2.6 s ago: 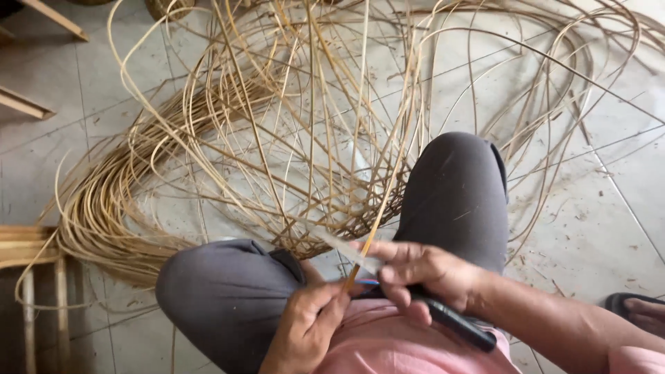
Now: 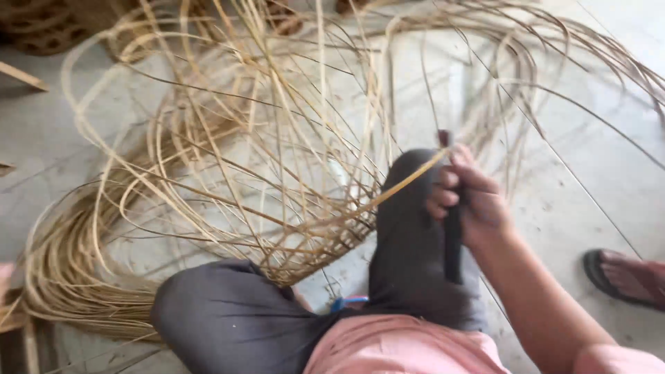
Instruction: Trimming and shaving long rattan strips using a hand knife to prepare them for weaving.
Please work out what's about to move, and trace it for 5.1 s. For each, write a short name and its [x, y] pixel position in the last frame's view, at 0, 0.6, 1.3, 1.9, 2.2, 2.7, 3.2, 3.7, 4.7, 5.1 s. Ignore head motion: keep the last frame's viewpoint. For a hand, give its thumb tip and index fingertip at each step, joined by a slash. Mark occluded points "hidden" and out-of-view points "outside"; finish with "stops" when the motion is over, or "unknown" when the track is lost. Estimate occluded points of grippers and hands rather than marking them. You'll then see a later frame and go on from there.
black-handled knife: [451, 206] [406, 274] [392, 241] [375, 266] [373, 267] [359, 286] [351, 295] [345, 288] [354, 304] [353, 311]
long rattan strip: [416, 175] [382, 198] [363, 205] [365, 197] [361, 204] [354, 202] [344, 207] [348, 214] [336, 222] [343, 226]
left hand: [51, 267]/[37, 204] [319, 309]/[323, 296] [295, 360]/[304, 362] [340, 284]/[355, 264] [328, 316]/[345, 288] [335, 289]/[347, 273] [332, 299]/[343, 319] [330, 297]/[332, 319] [327, 309]/[338, 290] [330, 310]/[344, 288]
right hand: [459, 159]/[461, 150] [389, 249]/[368, 237] [384, 227]/[366, 213] [370, 260]/[342, 241] [365, 264]/[339, 240] [359, 290]/[326, 256] [356, 300]/[323, 265] [350, 297]/[324, 253] [362, 311]/[335, 266] [362, 317]/[323, 274]

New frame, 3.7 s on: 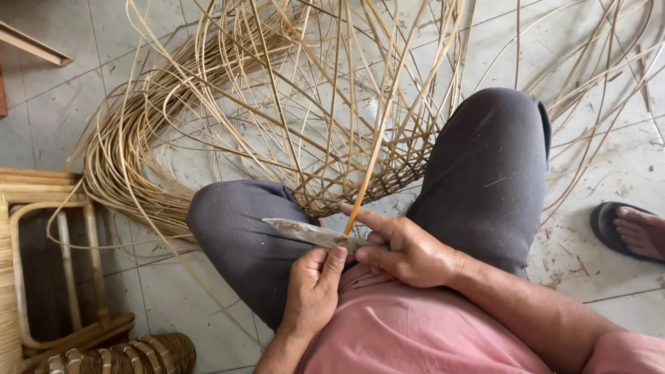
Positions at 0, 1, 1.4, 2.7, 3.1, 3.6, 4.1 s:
black-handled knife: [359, 246] [367, 264] [365, 271] [357, 266] [359, 264] [382, 210] [402, 182]
long rattan strip: [372, 166] [357, 175] [364, 180] [349, 166] [348, 168] [356, 173] [392, 161]
left hand: [342, 253]/[342, 275] [337, 265]/[352, 247] [341, 266]/[358, 245] [328, 274]/[344, 245] [330, 275]/[348, 266] [334, 279]/[356, 257] [309, 338]/[330, 321]
right hand: [364, 257]/[340, 207] [375, 272]/[351, 222] [374, 279]/[337, 229] [368, 276]/[332, 215] [364, 272]/[326, 232] [379, 206]/[357, 173] [401, 178]/[386, 164]

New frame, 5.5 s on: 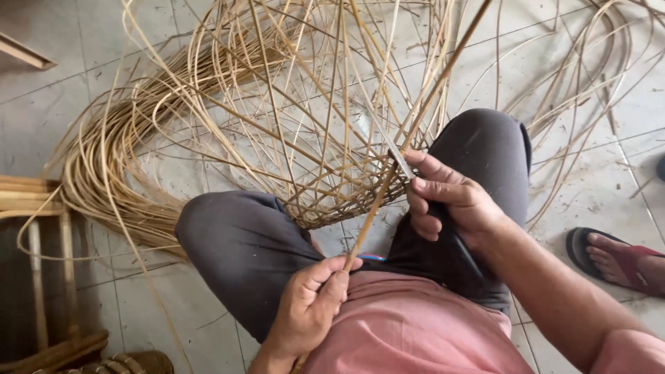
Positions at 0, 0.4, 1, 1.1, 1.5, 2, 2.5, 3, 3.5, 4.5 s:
black-handled knife: [420, 189] [407, 248] [413, 197] [412, 191] [405, 205] [398, 229] [405, 234] [437, 183] [425, 200] [405, 250]
long rattan strip: [395, 166] [385, 185] [403, 174] [408, 173] [403, 179] [402, 191] [411, 200] [440, 172] [434, 180] [405, 192]
left hand: [345, 280]/[361, 267] [353, 276]/[365, 259] [345, 297]/[362, 287] [342, 302]/[359, 292] [373, 251]/[360, 260] [330, 212]/[317, 228] [378, 258]/[367, 232] [382, 256]/[362, 272] [388, 275]/[384, 240] [367, 247]/[383, 260]
right hand: [420, 183]/[404, 156] [390, 236]/[369, 210] [415, 195]/[395, 170] [418, 177]/[397, 172] [401, 189]/[391, 196] [394, 212]/[390, 223] [404, 216]/[395, 225] [437, 163]/[420, 197] [420, 181]/[406, 212] [392, 234]/[374, 226]

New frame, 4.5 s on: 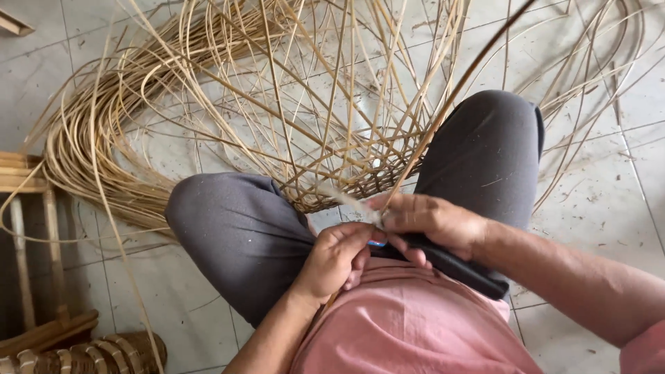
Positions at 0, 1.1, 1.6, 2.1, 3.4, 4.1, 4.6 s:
black-handled knife: [403, 234] [394, 252] [387, 244] [393, 259] [382, 246] [404, 256] [399, 240]
long rattan strip: [405, 175] [397, 187] [398, 191] [396, 192] [374, 181] [374, 178] [388, 190]
left hand: [364, 230]/[380, 243] [367, 234]/[359, 271] [366, 237]/[372, 261] [361, 237]/[360, 278] [338, 254]/[344, 266] [340, 259]/[356, 255] [350, 262]/[370, 254]
right hand: [390, 218]/[372, 209] [389, 248]/[365, 223] [376, 242]/[372, 253] [390, 256]/[364, 228] [380, 246]/[350, 222] [393, 250]/[348, 213] [389, 228]/[363, 221]

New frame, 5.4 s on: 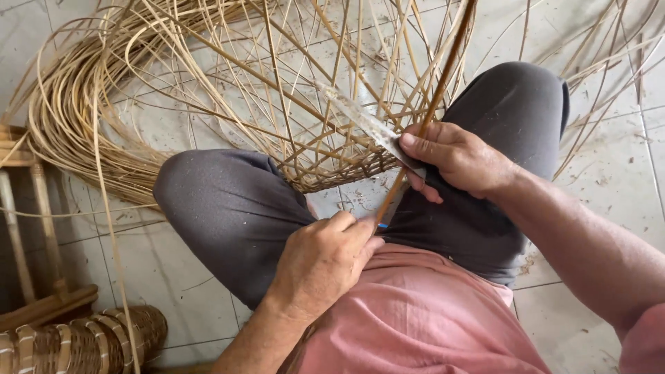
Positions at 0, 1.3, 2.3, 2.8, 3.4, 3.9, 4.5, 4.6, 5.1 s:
black-handled knife: [414, 162] [426, 166] [459, 232] [493, 179] [481, 191] [488, 198] [489, 148] [493, 151] [437, 198]
long rattan strip: [410, 158] [427, 152] [422, 142] [429, 140] [422, 148] [431, 144] [438, 124] [441, 125] [439, 136]
left hand: [377, 242]/[368, 233] [365, 201]/[345, 212] [384, 216]/[383, 237] [381, 212]/[381, 237] [386, 220]/[385, 242] [379, 237]/[377, 258] [366, 261]/[350, 273] [380, 227]/[364, 242] [398, 194]/[394, 221]
right hand: [406, 139]/[407, 165] [418, 142]/[413, 172] [438, 210]/[387, 165] [472, 136]/[437, 97] [458, 147]/[427, 114] [460, 165]/[426, 135] [475, 122]/[447, 104] [478, 121]/[451, 107] [431, 185]/[403, 154]

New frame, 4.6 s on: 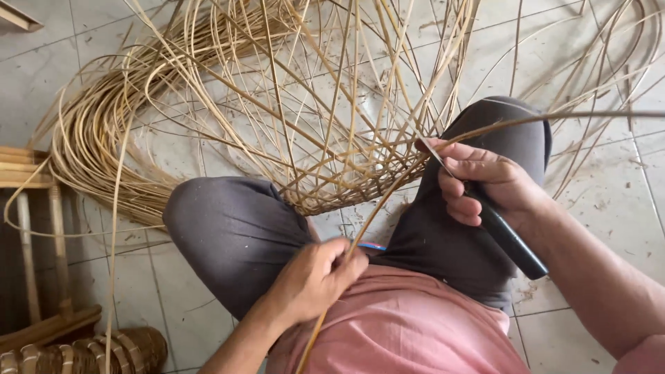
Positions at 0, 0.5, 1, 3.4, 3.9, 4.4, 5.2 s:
black-handled knife: [468, 189] [416, 234] [463, 204] hidden hidden hidden [377, 255]
long rattan strip: [418, 164] [418, 174] [429, 182] [333, 122] [268, 258] outside [377, 168]
left hand: [362, 263]/[347, 276] [379, 229]/[377, 255] [372, 250]/[369, 278] [351, 196]/[363, 141] unknown
right hand: [453, 161]/[427, 147] [410, 222]/[384, 191] [456, 184]/[432, 149] unknown

